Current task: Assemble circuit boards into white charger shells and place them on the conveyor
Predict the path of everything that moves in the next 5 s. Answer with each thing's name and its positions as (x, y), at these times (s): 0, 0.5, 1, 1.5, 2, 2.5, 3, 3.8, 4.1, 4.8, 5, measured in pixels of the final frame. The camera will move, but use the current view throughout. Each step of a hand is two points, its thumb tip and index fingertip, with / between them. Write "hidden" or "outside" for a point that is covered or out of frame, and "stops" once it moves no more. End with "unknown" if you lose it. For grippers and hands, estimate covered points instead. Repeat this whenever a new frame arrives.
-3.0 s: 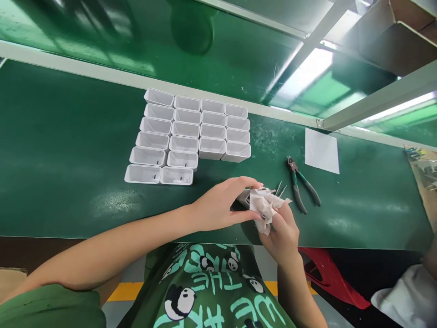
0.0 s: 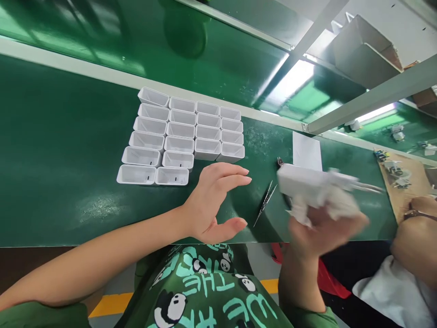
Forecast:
white charger with plug cap: (304, 185) (268, 187) (261, 197) (265, 184) (259, 170) (253, 171) stops
metal tweezers: (264, 204) (264, 204) (264, 204) (264, 204) (264, 204) (262, 206) (343, 166) (305, 175) (304, 177) (312, 182) (319, 180)
left hand: (248, 225)/(256, 182) (254, 218)/(262, 173) (256, 224)/(262, 176) (245, 202)/(244, 174) (240, 194)/(241, 172) (240, 189)/(238, 173) (240, 192)/(238, 175) (240, 195)/(242, 176) (239, 196)/(242, 174) stops
right hand: (286, 196)/(298, 190) (266, 197)/(274, 181) (264, 198)/(254, 178) (257, 196)/(256, 173) (256, 192)/(265, 163) (285, 199)/(266, 197) (326, 172)/(335, 161) (279, 180)/(289, 170) (276, 181)/(285, 170) (281, 182)/(290, 172) (292, 178)/(303, 170)

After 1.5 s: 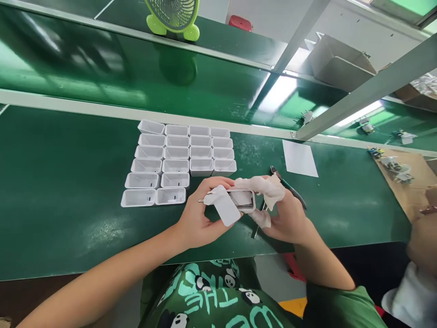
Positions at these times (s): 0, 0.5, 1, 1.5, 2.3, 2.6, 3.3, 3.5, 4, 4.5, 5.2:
white charger with plug cap: (238, 200) (238, 187) (235, 188) (234, 190) (235, 191) (235, 190) (236, 190) (236, 191) (235, 191) (267, 87) (307, 23)
metal tweezers: (258, 224) (258, 224) (259, 219) (315, 176) (288, 186) (288, 187) (295, 190) (300, 188) (249, 187) stops
circuit board with plug cap: (307, 118) (307, 118) (307, 118) (307, 118) (307, 118) (307, 118) (307, 118) (307, 118) (307, 118) (307, 118) (179, 91)
circuit board with plug cap: (365, 127) (365, 127) (365, 127) (365, 127) (365, 127) (365, 127) (365, 127) (365, 127) (365, 127) (301, 113) (271, 106)
left hand: (238, 216)/(232, 189) (232, 209)/(231, 188) (232, 204)/(229, 189) (232, 207)/(228, 191) (233, 209)/(232, 191) (233, 210)/(232, 189) (234, 212)/(233, 188) (233, 212)/(232, 186) (234, 212)/(232, 187) (216, 179)/(214, 152) (177, 90)/(170, 85)
right hand: (249, 208)/(243, 188) (249, 205)/(251, 177) (283, 207)/(263, 207) (307, 180)/(311, 170) (267, 191)/(274, 181) (265, 192)/(271, 181) (269, 193)/(275, 183) (277, 189)/(284, 181) (260, 189)/(246, 177) (257, 128)/(258, 122) (270, 108)/(274, 105)

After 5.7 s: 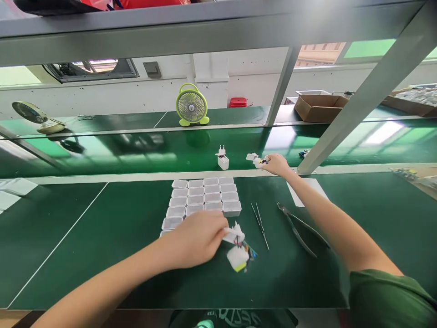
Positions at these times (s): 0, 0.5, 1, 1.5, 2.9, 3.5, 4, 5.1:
circuit board with plug cap: (259, 162) (260, 192) stops
circuit board with plug cap: (305, 154) (305, 154) (283, 157) (274, 160) (267, 191) (298, 176) (251, 229) (247, 230)
white charger shell: (214, 208) (214, 208) (224, 206) (226, 215) (231, 228) (231, 229) (232, 232) (233, 234)
white charger shell: (232, 208) (232, 208) (242, 209) stops
left hand: (223, 225)/(218, 237) (214, 213)/(214, 214) (218, 214)/(225, 214) (217, 212)/(225, 207) (238, 244)/(231, 211) (238, 246)/(232, 212) (237, 247)/(237, 213) (240, 249)/(240, 217)
right hand: (260, 164)/(266, 163) (269, 189)/(269, 181) (281, 160)/(286, 153) (278, 162)/(283, 160) (277, 193)/(283, 189) (322, 173)/(290, 165) (267, 263)/(262, 217) (264, 262)/(253, 215)

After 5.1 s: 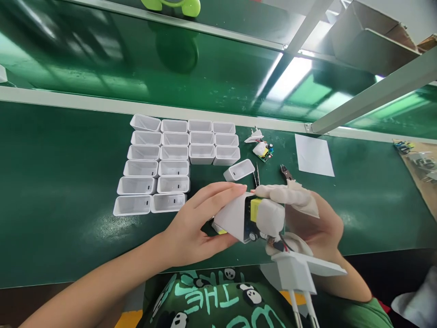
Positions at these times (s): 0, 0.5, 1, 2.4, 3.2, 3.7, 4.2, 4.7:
circuit board with plug cap: (265, 219) (264, 217) (259, 240) (276, 217) (274, 213) (268, 213) (267, 220) (266, 223)
white charger shell: (234, 217) (234, 216) (241, 234) (273, 217) (270, 212) (261, 212) (258, 218) (259, 222)
left hand: (238, 230)/(247, 192) (239, 232)/(249, 193) (243, 260)/(243, 188) (256, 223)/(273, 216) (270, 233)/(273, 227) (236, 231)/(241, 230) (234, 230)/(236, 227) (233, 224)/(236, 226)
right hand: (265, 242)/(275, 193) (266, 241)/(275, 192) (264, 252)/(249, 221) (266, 221)/(274, 211) (269, 224)/(273, 218) (278, 233)/(270, 230) (272, 238)/(266, 239) (274, 241)/(270, 239)

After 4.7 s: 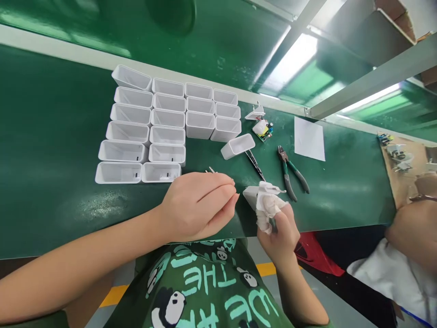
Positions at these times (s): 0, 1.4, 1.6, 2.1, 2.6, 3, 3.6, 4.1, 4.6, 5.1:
circuit board with plug cap: (262, 128) (262, 128) (262, 128) (263, 127) (265, 140) (284, 135) (287, 211) (323, 231) (286, 224) (279, 222)
circuit board with plug cap: (262, 198) (313, 52) (301, 52) outside stops
white charger shell: (254, 197) (307, 58) (296, 58) outside stops
white charger shell: (161, 172) (161, 172) hidden hidden hidden (215, 154) (238, 196) (240, 207) (237, 209) (237, 211)
left hand: (231, 194)/(235, 196) (220, 178)/(222, 169) (203, 165)/(190, 165) (191, 166)/(181, 177) (199, 184)/(197, 195) (195, 137)/(198, 154) (244, 235)/(241, 156) (235, 216)/(267, 175) (238, 220)/(273, 181) (239, 221)/(274, 184)
right hand: (265, 216)/(262, 213) (300, 79)/(303, 63) (292, 79)/(297, 63) (267, 134)/(269, 124) (277, 147)/(272, 132) (276, 138)/(272, 126) (306, 208)/(262, 179) (361, 279)/(322, 193) (283, 257)/(297, 192) (271, 244)/(286, 191)

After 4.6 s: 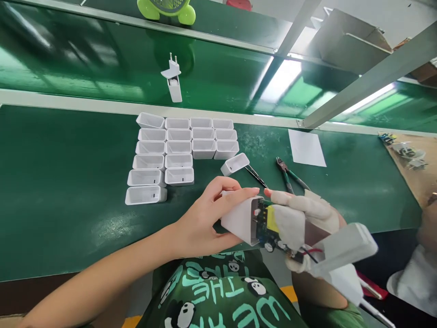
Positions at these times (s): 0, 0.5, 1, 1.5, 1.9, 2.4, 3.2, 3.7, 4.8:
circuit board with plug cap: (280, 228) (272, 224) (271, 224) (260, 224) (296, 237) (333, 222) (297, 214) (290, 214) hidden
white charger shell: (240, 219) (240, 220) (240, 220) (244, 223) (268, 229) (289, 216) (272, 213) (272, 215) hidden
left hand: (243, 229)/(264, 192) (243, 230)/(265, 195) (244, 231)/(265, 195) (248, 241)/(267, 195) (269, 289)/(274, 194) (266, 211)/(281, 209) (258, 207)/(274, 201) (261, 219)/(272, 216) (261, 218)/(261, 219)
right hand: (283, 259)/(288, 200) (272, 248)/(277, 199) (271, 249)/(274, 197) unknown

